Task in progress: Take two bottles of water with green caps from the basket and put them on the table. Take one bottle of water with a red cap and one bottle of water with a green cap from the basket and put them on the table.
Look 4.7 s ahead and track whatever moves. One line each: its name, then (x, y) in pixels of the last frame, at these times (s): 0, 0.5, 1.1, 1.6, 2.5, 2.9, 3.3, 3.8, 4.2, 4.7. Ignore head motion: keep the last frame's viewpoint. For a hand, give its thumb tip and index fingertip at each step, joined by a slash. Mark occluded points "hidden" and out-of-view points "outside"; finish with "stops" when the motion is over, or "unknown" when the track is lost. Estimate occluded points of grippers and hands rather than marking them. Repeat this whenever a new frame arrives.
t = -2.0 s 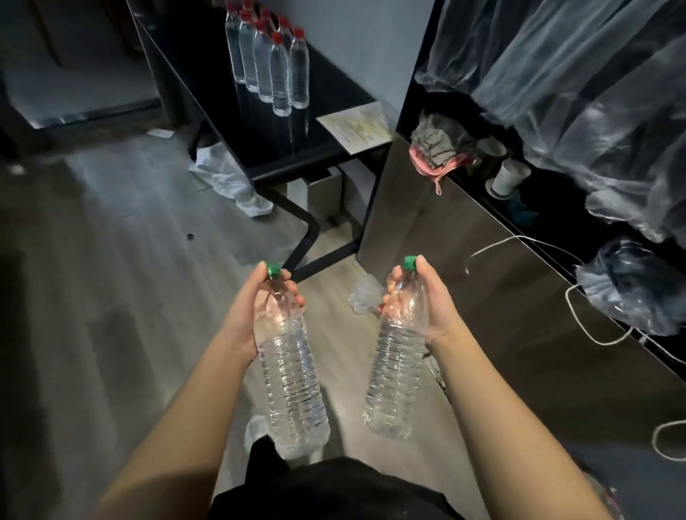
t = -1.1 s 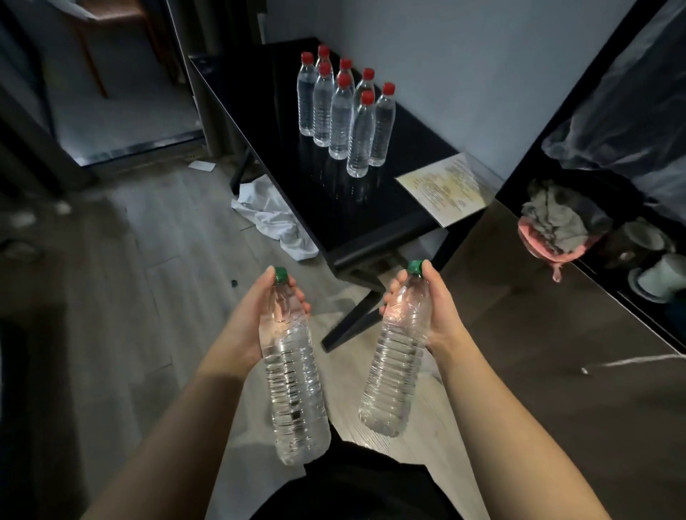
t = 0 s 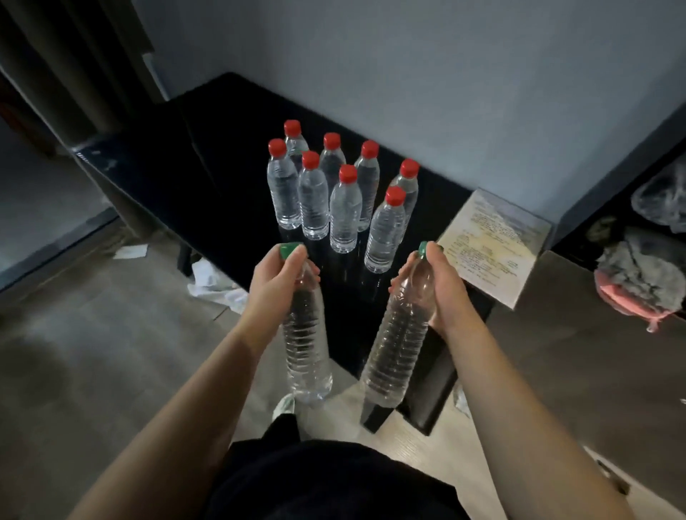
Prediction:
green-capped water bottle: (304, 330) (289, 257) (311, 244) (320, 241) (328, 249) (328, 249) (328, 249) hidden hidden hidden
green-capped water bottle: (399, 332) (344, 279) (351, 267) (361, 266) (368, 271) (368, 271) (368, 271) hidden hidden hidden
left hand: (300, 248)/(309, 257) (306, 205)/(305, 208) (320, 222)/(323, 215) (329, 227)/(331, 217) (316, 292)/(307, 264) (384, 442)/(384, 397) outside outside outside outside
right hand: (424, 243)/(408, 264) (364, 220)/(357, 232) (350, 238)/(357, 234) (359, 236)/(371, 233) (367, 312)/(413, 302) outside outside outside outside outside

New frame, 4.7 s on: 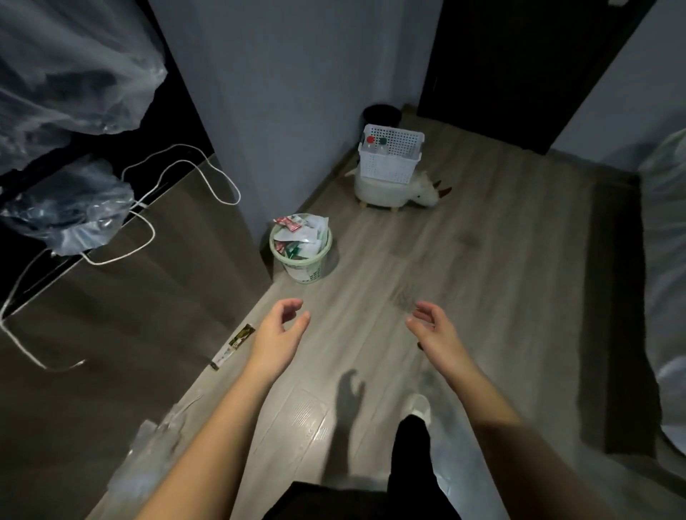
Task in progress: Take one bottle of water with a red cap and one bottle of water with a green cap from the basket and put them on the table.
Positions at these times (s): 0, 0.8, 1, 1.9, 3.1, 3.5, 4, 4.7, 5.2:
red-capped water bottle: (369, 146) (369, 146) (369, 146) (369, 146) (372, 140) (381, 137) (385, 137) (394, 39) (412, 7)
green-capped water bottle: (383, 147) (383, 147) (383, 147) (383, 147) (389, 135) (398, 132) (400, 129) (421, 42) outside
left hand: (308, 313)/(304, 303) (404, 187)/(398, 186) (401, 158)/(395, 159) (393, 88)/(391, 91) (377, 138)/(371, 138) (386, 136)/(380, 136) (389, 134)/(384, 136) (392, 29)/(386, 31) outside
right hand: (407, 318)/(413, 304) (477, 188)/(476, 184) (472, 154)/(472, 154) (438, 83)/(438, 83) (384, 138)/(385, 135) (393, 134)/(395, 132) (397, 133)/(397, 128) (421, 44)/(420, 37) outside

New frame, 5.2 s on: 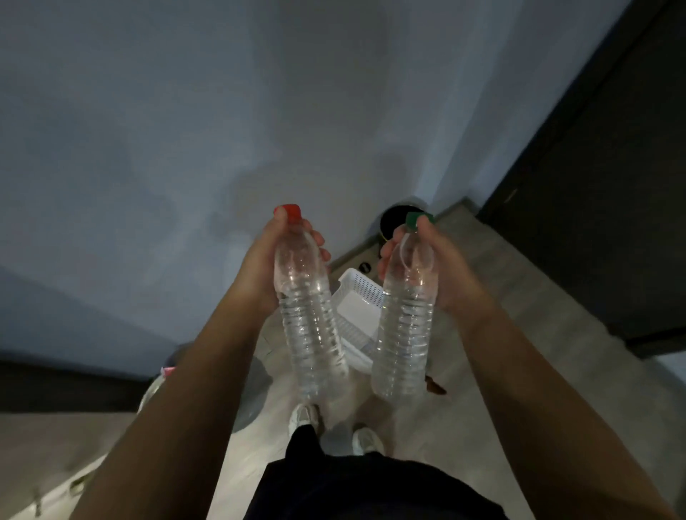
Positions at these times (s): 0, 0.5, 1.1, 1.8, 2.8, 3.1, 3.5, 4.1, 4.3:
red-capped water bottle: (308, 309) (310, 448) outside hidden hidden hidden hidden hidden hidden
green-capped water bottle: (405, 314) (395, 390) outside outside hidden hidden hidden hidden hidden
left hand: (298, 213)/(314, 233) (252, 348)/(283, 358) outside unknown
right hand: (408, 222)/(392, 243) (361, 295)/(355, 313) outside unknown

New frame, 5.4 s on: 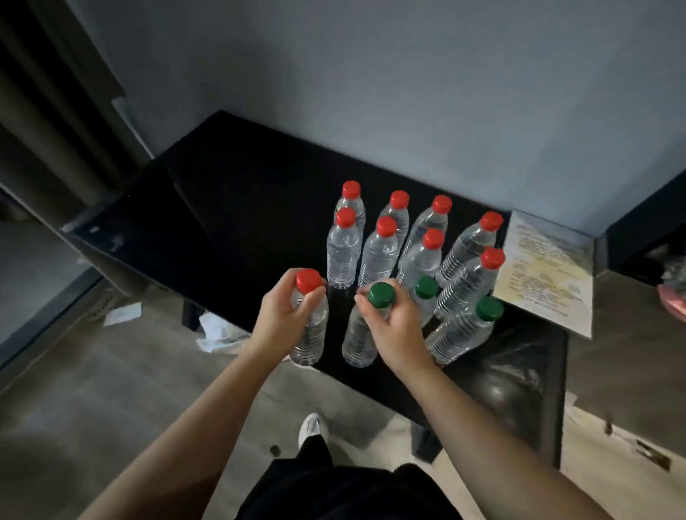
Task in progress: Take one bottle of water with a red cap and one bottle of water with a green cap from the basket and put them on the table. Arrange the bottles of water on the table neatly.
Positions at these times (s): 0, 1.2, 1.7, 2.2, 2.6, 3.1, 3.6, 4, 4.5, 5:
red-capped water bottle: (309, 322) (331, 286) stops
green-capped water bottle: (366, 327) (367, 296) stops
red-capped water bottle: (428, 228) (428, 228) (428, 228) (428, 228) (432, 229) (437, 225) (483, 181) (496, 173) (494, 175) (487, 180)
red-capped water bottle: (468, 247) (468, 247) (468, 247) (468, 247) (470, 248) (473, 244) (510, 201) (522, 190) (517, 189) (512, 197)
left hand: (321, 287)/(322, 281) (338, 270)/(340, 255) (340, 243)/(340, 210) (426, 202)/(427, 170) (453, 208)/(452, 194) (455, 210)/(449, 205) (498, 164)/(491, 160) (512, 159)/(506, 154) (495, 181)/(495, 156) (482, 209)/(478, 189)
right hand: (357, 297)/(362, 297) (360, 264)/(368, 263) (380, 234)/(394, 215) (486, 228)/(502, 207) (487, 225)/(490, 212) (481, 222)/(491, 213) (521, 176)/(531, 172) (532, 166)/(542, 163) (521, 174)/(537, 165) (495, 218)/(506, 212)

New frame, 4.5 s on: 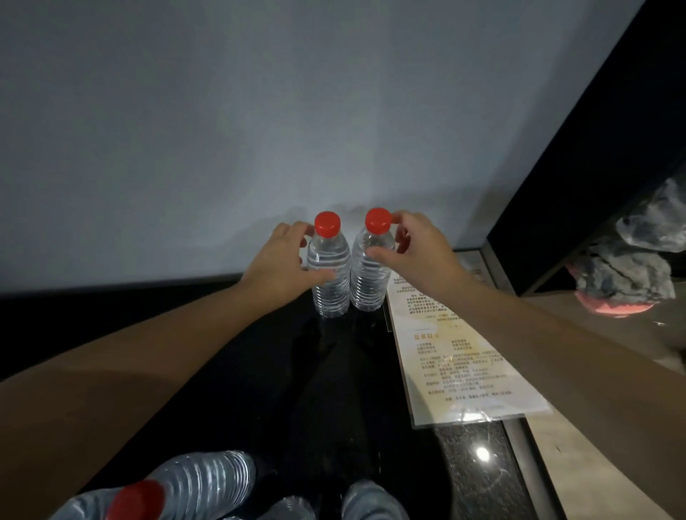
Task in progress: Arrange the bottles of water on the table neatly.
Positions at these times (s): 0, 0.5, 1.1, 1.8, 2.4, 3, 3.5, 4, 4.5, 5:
red-capped water bottle: (329, 266) (329, 258) (333, 232) stops
red-capped water bottle: (372, 262) (373, 254) (374, 230) stops
red-capped water bottle: outside outside outside outside outside outside outside outside (156, 398) (214, 361)
red-capped water bottle: (188, 488) (188, 488) (188, 488) (188, 488) (188, 488) (188, 488) (179, 497) (181, 497) (242, 395) (278, 353)
left hand: (336, 272)/(319, 230) (344, 297)/(325, 267) (348, 271)/(326, 249) (347, 272)/(324, 245) (291, 353)/(272, 296) outside/(20, 472) outside/(65, 494) outside/(64, 486) (149, 391)/(152, 353) (215, 351)/(213, 322)
right hand: (365, 250)/(379, 226) (366, 297)/(375, 280) (369, 276)/(377, 257) (368, 275)/(380, 254) (374, 329)/(384, 280) (212, 490)/(198, 399) outside/(134, 478) outside/(134, 469) (220, 389)/(213, 353) (263, 343)/(259, 316)

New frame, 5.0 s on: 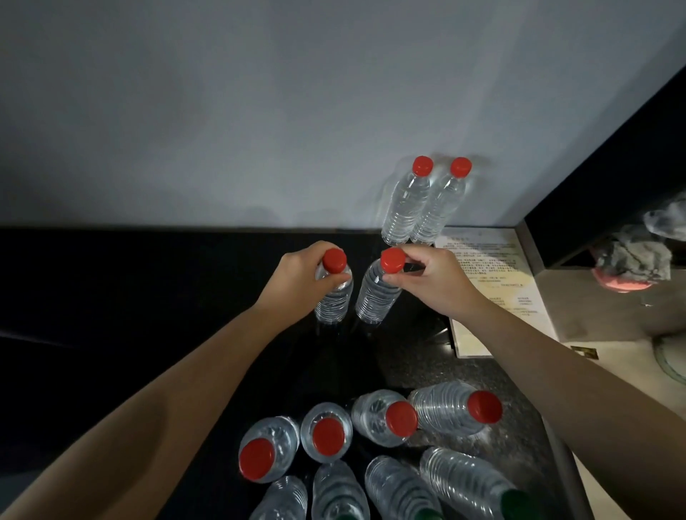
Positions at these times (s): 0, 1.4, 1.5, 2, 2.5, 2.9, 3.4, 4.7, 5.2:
red-capped water bottle: (333, 288) (337, 245) (338, 237) (341, 217) (339, 202) (339, 198) (340, 199) (354, 218) (354, 218)
red-capped water bottle: (379, 287) (377, 247) (377, 238) (378, 217) (375, 204) (375, 200) (377, 200) (388, 218) (388, 218)
left hand: (347, 278)/(342, 259) (350, 280)/(343, 254) (351, 273)/(343, 248) (353, 253)/(337, 230) (350, 239)/(334, 216) (349, 236)/(334, 215) (347, 239)/(333, 219) (425, 429)/(412, 381) (414, 430)/(399, 402)
right hand: (383, 276)/(380, 256) (367, 282)/(373, 268) (366, 272)/(372, 258) (371, 256)/(382, 260) (371, 242)/(379, 253) (370, 237)/(379, 249) (369, 241)/(378, 247) (471, 412)/(463, 373) (469, 423)/(468, 399)

